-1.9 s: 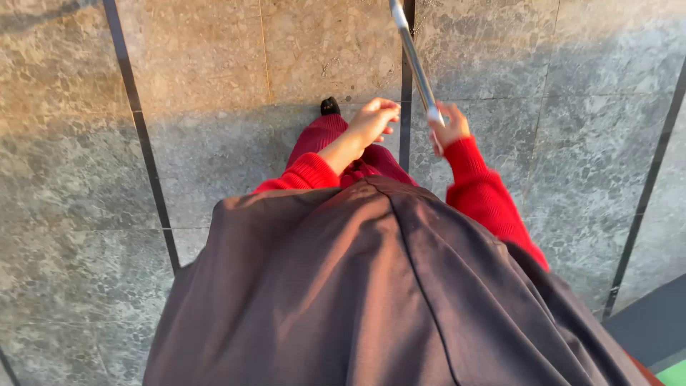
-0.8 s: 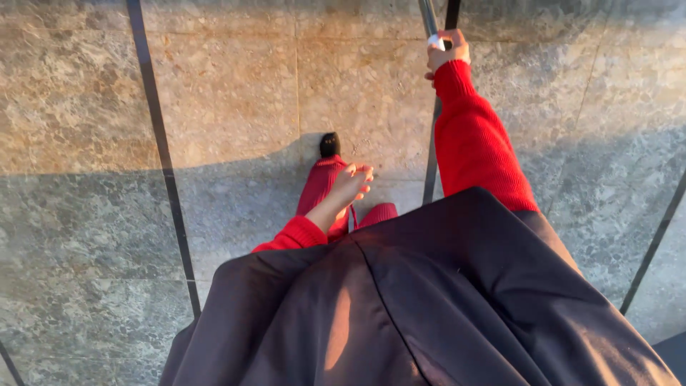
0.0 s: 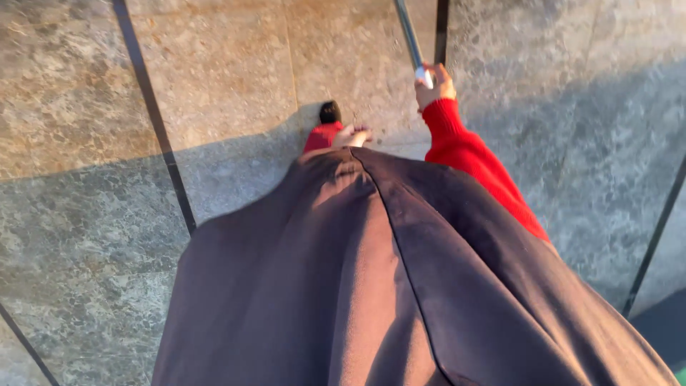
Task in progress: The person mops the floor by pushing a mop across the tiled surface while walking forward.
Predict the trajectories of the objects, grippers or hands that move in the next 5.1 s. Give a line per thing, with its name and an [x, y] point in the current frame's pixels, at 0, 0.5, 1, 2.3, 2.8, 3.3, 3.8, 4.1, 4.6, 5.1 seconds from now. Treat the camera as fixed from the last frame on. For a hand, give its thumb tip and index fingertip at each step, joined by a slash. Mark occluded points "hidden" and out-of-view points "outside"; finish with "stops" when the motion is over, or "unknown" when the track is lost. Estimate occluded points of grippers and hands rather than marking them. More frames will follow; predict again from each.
white and silver mop: [411, 41] [436, 177] [401, 63] [408, 128] [409, 159] outside outside outside [424, 168] [416, 179]
left hand: [369, 131]/[369, 127] [421, 204]/[418, 203] [381, 160]/[381, 160] [386, 170]/[387, 174] [396, 209]/[394, 208] [364, 134]/[364, 136] [321, 39]/[324, 45] [352, 90]/[354, 92] [394, 188]/[393, 186] [383, 187]/[380, 186]
right hand: [419, 78]/[423, 67] [474, 280]/[478, 263] [421, 147]/[428, 135] [418, 201]/[425, 191] [412, 257]/[420, 248] [426, 55]/[431, 46] outside outside [420, 238]/[428, 227] [410, 276]/[419, 263]

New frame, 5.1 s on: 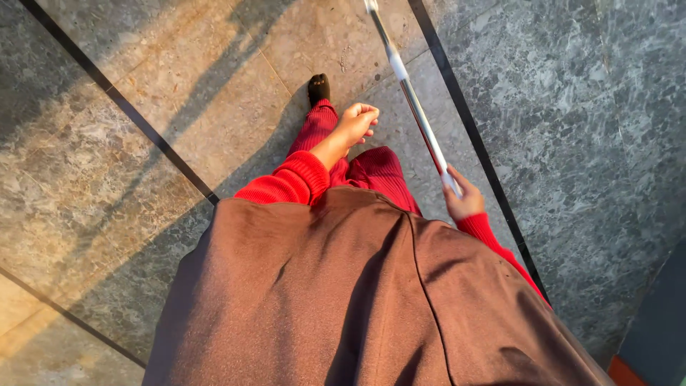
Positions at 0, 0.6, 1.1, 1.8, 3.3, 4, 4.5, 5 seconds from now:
white and silver mop: [406, 86] outside [437, 85] [444, 69] [523, 109] outside outside [615, 28]
left hand: [378, 111]/[377, 113] [316, 59]/[318, 62] [415, 122]/[413, 122] [418, 128]/[415, 129] [524, 139]/[516, 137] [546, 29]/[531, 17] [640, 57]/[626, 37] outside
right hand: [447, 184]/[451, 167] outside [462, 159]/[467, 143] [456, 149]/[460, 135] [556, 220]/[557, 202] outside [579, 47]/[587, 33] [655, 146]/[654, 132]

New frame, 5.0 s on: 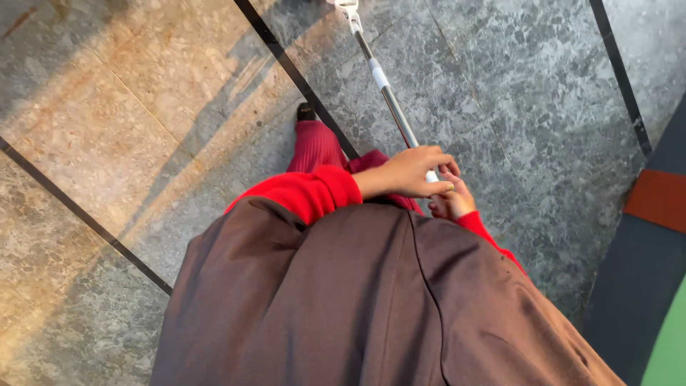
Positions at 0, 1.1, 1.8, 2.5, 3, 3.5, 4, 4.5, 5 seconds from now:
white and silver mop: [383, 84] outside [379, 107] [351, 223] [356, 238] [365, 127] [381, 141] [416, 247] [419, 193]
left hand: [446, 191]/[453, 176] [374, 70]/[362, 31] [399, 197]/[394, 186] [356, 288]/[360, 281] [358, 304]/[371, 292] [346, 236]/[349, 201] [356, 213]/[354, 185] [414, 293]/[421, 264] [400, 254]/[420, 225]
right hand: [440, 185]/[445, 171] [383, 4]/outside [394, 212]/[392, 188] [349, 321]/[356, 308] [355, 325]/[363, 311] [368, 172]/[374, 156] [390, 184]/[397, 165] [435, 345]/[443, 321] [415, 284]/[421, 264]

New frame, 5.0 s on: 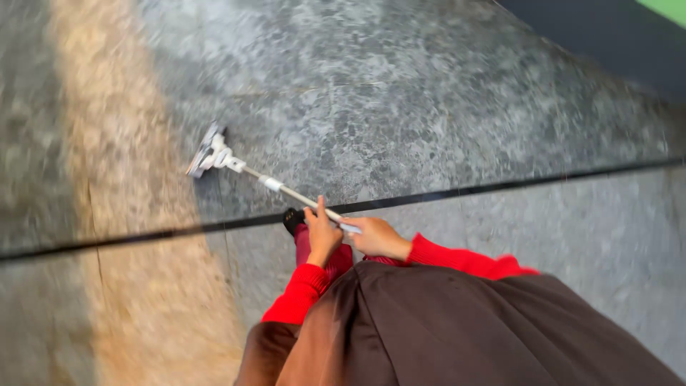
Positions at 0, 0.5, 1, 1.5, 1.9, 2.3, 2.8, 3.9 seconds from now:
white and silver mop: [272, 184] [167, 114] [271, 152] [362, 192] [296, 145] [250, 89] [318, 113] [362, 108]
left hand: [343, 227]/[322, 195] [250, 163]/[223, 138] [354, 197]/[337, 168] [446, 246]/[442, 222] [379, 201]/[357, 171] [303, 174]/[268, 164] [357, 171]/[324, 161] [438, 170]/[407, 156]
right hand: [352, 232]/[339, 216] [232, 156]/[225, 140] [351, 195]/[344, 178] [465, 249]/[455, 231] [374, 188]/[367, 174] [270, 101]/[266, 89] [365, 132]/[357, 118] [416, 130]/[406, 117]

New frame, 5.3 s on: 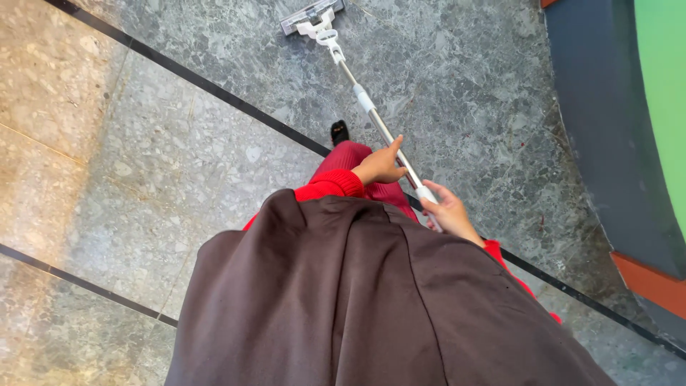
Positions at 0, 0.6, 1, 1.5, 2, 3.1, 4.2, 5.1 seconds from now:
white and silver mop: [367, 103] outside outside [435, 145] [421, 174] [336, 190] [198, 183] [243, 281]
left hand: [404, 172]/[399, 133] [335, 81]/[309, 57] [354, 98]/[330, 75] [451, 192]/[439, 163] [423, 215]/[411, 190] [355, 238]/[343, 216] [263, 246]/[255, 232] [292, 296]/[286, 279]
right hand: [421, 201]/[424, 181] outside [382, 34]/[385, 20] [499, 226]/[502, 204] [517, 272]/[513, 236] [390, 251]/[386, 220] [255, 219]/[251, 192] [338, 341]/[329, 309]

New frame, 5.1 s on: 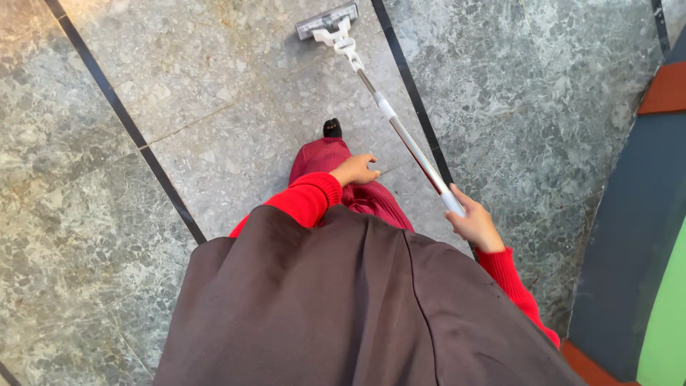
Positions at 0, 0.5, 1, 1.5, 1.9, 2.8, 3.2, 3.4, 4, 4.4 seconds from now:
white and silver mop: [386, 109] [350, 42] outside outside [283, 79] outside outside outside outside outside
left hand: [378, 174]/[374, 159] [346, 152]/[341, 141] [264, 59]/[258, 54] [264, 89]/[259, 83] [288, 154]/[285, 143] [249, 1]/[252, 2] [307, 14]/[306, 10] [321, 24]/[319, 22] outside outside
right hand: [445, 218]/[449, 187] [403, 139]/[408, 122] outside outside [341, 180]/[349, 161] outside [309, 23]/[322, 14] [320, 12]/[334, 5] outside outside

